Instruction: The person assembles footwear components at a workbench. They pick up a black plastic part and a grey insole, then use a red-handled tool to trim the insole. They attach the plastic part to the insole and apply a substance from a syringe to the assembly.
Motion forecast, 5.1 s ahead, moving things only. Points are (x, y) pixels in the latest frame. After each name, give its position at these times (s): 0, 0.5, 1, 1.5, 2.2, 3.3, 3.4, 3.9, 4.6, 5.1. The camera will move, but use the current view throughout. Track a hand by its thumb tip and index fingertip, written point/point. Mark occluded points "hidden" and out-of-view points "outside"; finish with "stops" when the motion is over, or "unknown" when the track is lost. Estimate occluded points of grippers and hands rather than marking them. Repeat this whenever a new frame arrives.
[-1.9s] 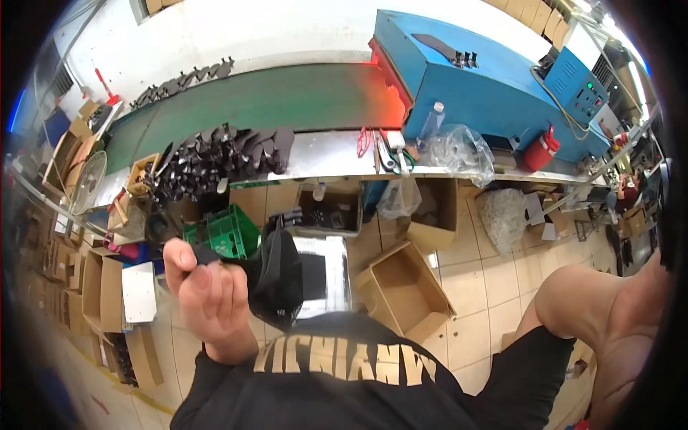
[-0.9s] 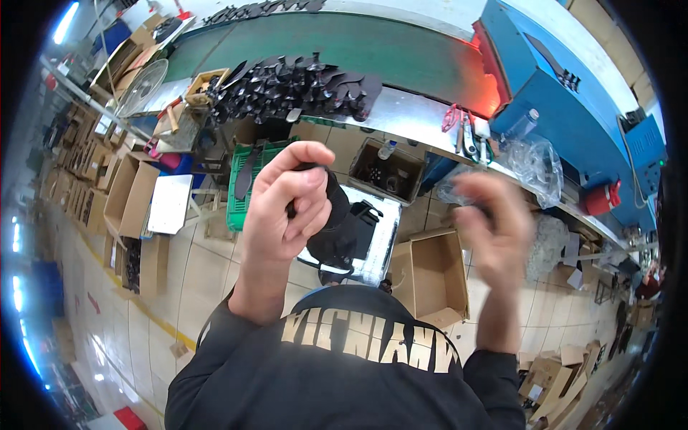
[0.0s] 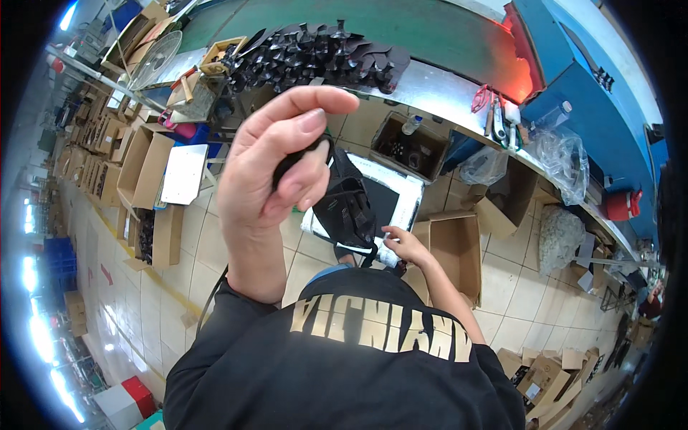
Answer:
black waist bag: (344, 210) (266, 230) (212, 299) (274, 377) (290, 364) hidden hidden hidden hidden hidden
left hand: (304, 112)/(345, 97) (147, 236)/(165, 237) (162, 391)/(177, 388) outside/(229, 422) (239, 296)/(284, 287) (331, 259)/(329, 278) (340, 264)/(336, 278) (341, 254)/(339, 265) (354, 244)/(347, 264) (384, 242)/(385, 258)
right hand: (388, 241)/(386, 229) (434, 334)/(437, 338) (455, 311)/(457, 315) (469, 290)/(470, 294) (493, 289)/(489, 291) (475, 324)/(467, 324) (447, 315)/(444, 318) (436, 312)/(431, 314) (462, 292)/(453, 297) (489, 274)/(475, 276)

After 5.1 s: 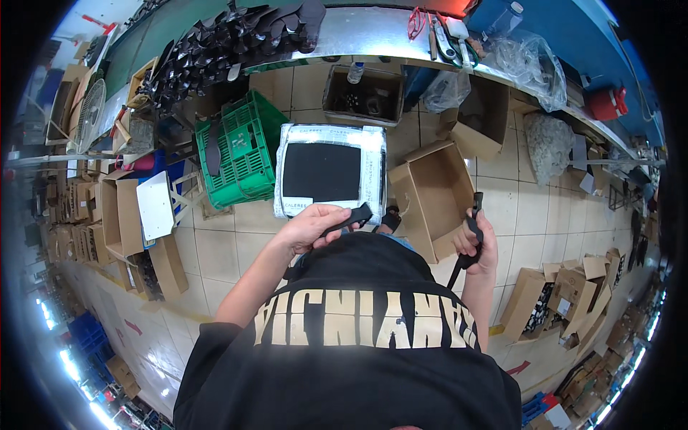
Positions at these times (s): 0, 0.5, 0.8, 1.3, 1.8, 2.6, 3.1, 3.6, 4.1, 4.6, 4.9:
left hand: (348, 211)/(356, 227) (364, 215)/(359, 231) (369, 223)/(368, 235) (361, 240)/(356, 250) (359, 242)/(349, 258) (364, 236)/(360, 239) (350, 260)/(351, 259) (412, 166)/(397, 169) (429, 115)/(404, 125) (430, 108)/(415, 103) (425, 105)/(413, 105)
right hand: (477, 214)/(462, 220) (403, 233)/(393, 246) (401, 235)/(393, 251) (382, 245)/(378, 261) (375, 247)/(374, 257) (467, 261)/(465, 266) (477, 254)/(475, 261) (465, 229)/(458, 237) (461, 219)/(448, 227) (428, 202)/(416, 211) (410, 186)/(399, 195)

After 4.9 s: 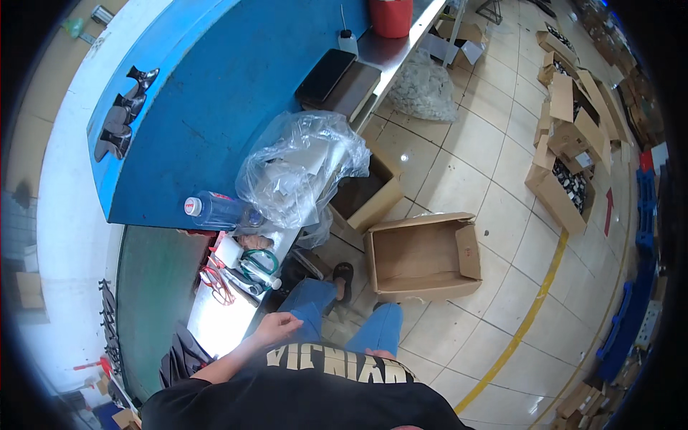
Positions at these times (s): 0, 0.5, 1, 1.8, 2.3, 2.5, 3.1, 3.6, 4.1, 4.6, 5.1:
left hand: (300, 322)/(297, 326) (233, 333)/(238, 333) (219, 320)/(228, 323) (212, 317)/(222, 323) (216, 317)/(225, 321) (216, 318)/(225, 320) (217, 316)/(228, 317) (218, 316)/(229, 317) (224, 317)/(232, 316) (225, 319)/(233, 320) (221, 319)/(228, 321)
right hand: (367, 350)/(370, 357) (352, 338)/(356, 345) (389, 324)/(381, 328) (380, 324)/(380, 319) (378, 316)/(378, 309) (378, 313)/(379, 307) (387, 326)/(386, 318) (394, 336)/(392, 329) (382, 327)/(380, 321) (353, 312)/(354, 307) unknown

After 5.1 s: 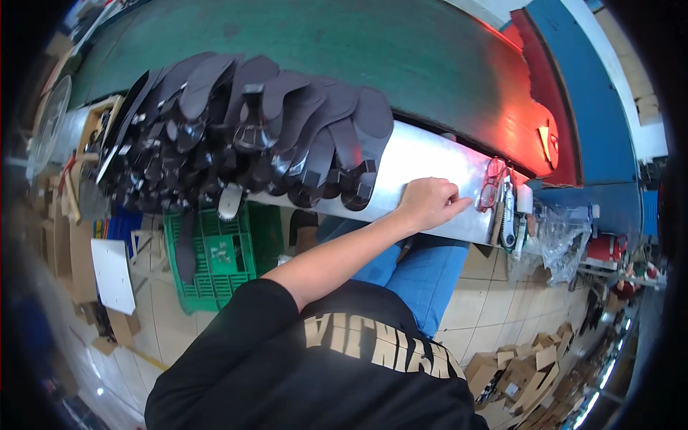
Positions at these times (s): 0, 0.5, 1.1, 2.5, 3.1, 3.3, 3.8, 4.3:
red-framed glasses: (491, 185) (491, 185) (491, 185) (491, 185) (491, 185) (487, 180) (431, 209) (442, 222)
left hand: (466, 203)/(449, 204) (462, 206)/(445, 204) (456, 219)/(444, 220) (446, 193)/(431, 196) (447, 195)/(436, 195) (451, 199)/(444, 193) (413, 186)/(416, 184) (413, 199)/(418, 204)

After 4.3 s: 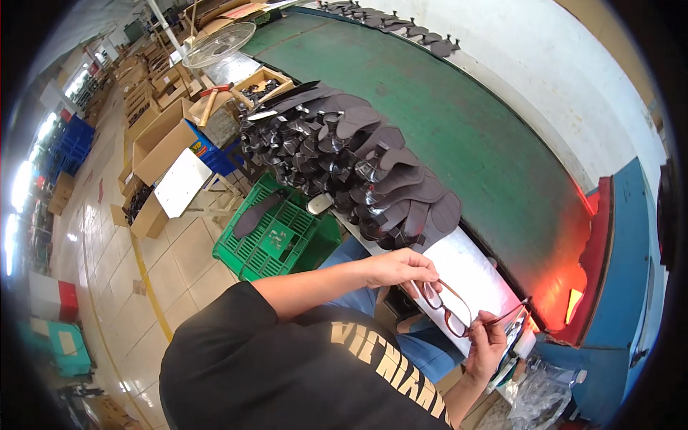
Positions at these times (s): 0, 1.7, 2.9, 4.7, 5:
pile of dark heeled soles: (344, 167) (344, 167) (338, 164) (314, 149) (300, 142)
dark sole with pale heel patch: hidden hidden hidden (386, 166) (361, 144)
left hand: (436, 276)/(438, 285) (132, 333)/(118, 315) (272, 101)/(260, 96) (247, 143)/(260, 140) (236, 136)/(251, 134)

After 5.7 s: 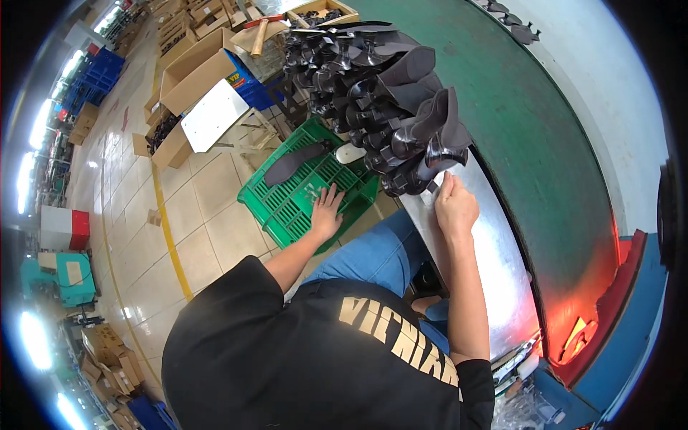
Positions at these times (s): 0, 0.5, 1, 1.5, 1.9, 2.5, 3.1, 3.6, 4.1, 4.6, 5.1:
grey insole with black heel: (292, 163) (292, 163) (294, 169) (306, 150) (293, 217) (481, 304) (452, 304) (441, 305) (442, 321) (440, 328) (421, 333)
dark sole with pale heel patch: (443, 134) (447, 144) (446, 130) (453, 120) (433, 127) stops
thin metal tool: hidden hidden hidden (521, 357) (521, 357) (532, 340) (522, 305) (519, 317) (448, 316) (443, 318) (428, 321)
left hand: (342, 218)/(343, 192) (336, 233)/(342, 209) (323, 162)/(316, 145) (313, 165)/(316, 147) (308, 218)/(316, 208) (457, 291)/(494, 252) (451, 300)/(458, 276) (444, 296)/(447, 288) (439, 318)/(446, 302) (446, 325)/(454, 317) (422, 328)/(437, 326)
right hand: (446, 175)/(447, 187) (445, 198)/(454, 179) (450, 150)/(447, 149) (471, 114)/(465, 108) (437, 195)/(461, 169) (525, 332)/(528, 339) (516, 301)/(521, 302) (501, 326)/(510, 315) (440, 330)/(459, 301) (434, 335)/(451, 303) (419, 339)/(434, 311)

